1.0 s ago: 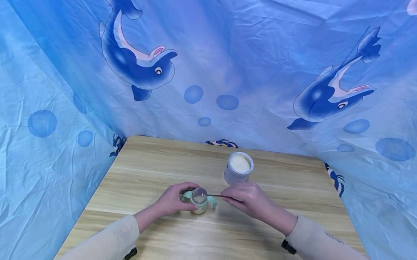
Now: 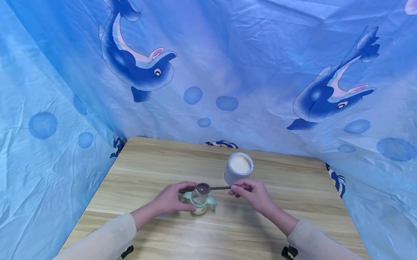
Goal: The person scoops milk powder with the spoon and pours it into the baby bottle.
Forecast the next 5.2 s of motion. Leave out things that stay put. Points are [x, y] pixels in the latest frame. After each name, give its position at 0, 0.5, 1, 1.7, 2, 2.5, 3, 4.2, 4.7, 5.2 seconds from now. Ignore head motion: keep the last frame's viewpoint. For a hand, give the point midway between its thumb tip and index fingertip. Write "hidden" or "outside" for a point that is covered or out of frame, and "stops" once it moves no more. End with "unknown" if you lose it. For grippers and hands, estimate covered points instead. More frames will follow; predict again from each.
dark long-handled spoon: [218, 188] [238, 172] [255, 161] [258, 160] [258, 161] [257, 164] [256, 167] [253, 171] [253, 171] [254, 167]
left hand: [193, 199] [200, 179] [221, 166] [232, 161] [235, 163] stops
right hand: [229, 190] [248, 176] [264, 165] [264, 164] [262, 165] [261, 167] [262, 169] stops

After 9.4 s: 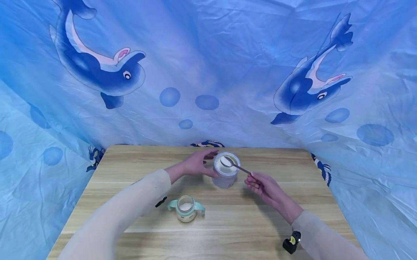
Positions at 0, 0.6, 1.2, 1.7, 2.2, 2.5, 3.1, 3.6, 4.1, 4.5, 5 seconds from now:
dark long-handled spoon: [240, 168] [234, 166] [219, 174] [210, 183] [205, 190] [202, 195] [202, 194] [202, 194] [200, 196] stops
left hand: [214, 163] [203, 166] [184, 180] [176, 196] [176, 205] [178, 207] [180, 209] stops
right hand: [248, 176] [242, 173] [229, 180] [221, 188] [217, 194] [215, 197] [212, 196] [212, 195] [210, 196] [209, 198] [207, 200]

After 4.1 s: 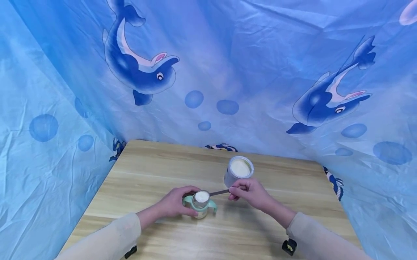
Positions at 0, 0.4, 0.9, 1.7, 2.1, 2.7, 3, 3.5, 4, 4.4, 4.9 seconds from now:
dark long-handled spoon: [217, 193] [218, 194] [217, 195] [216, 196] [216, 199] [218, 201] [218, 201] [218, 201] [219, 194] [229, 182] [254, 167]
left hand: [196, 204] [197, 205] [197, 206] [197, 206] [197, 206] [197, 205] [197, 205] [198, 205] [197, 205] [193, 192] [186, 173]
right hand: [226, 194] [226, 195] [224, 196] [222, 199] [221, 204] [223, 207] [224, 205] [224, 205] [227, 199] [239, 187] [261, 174]

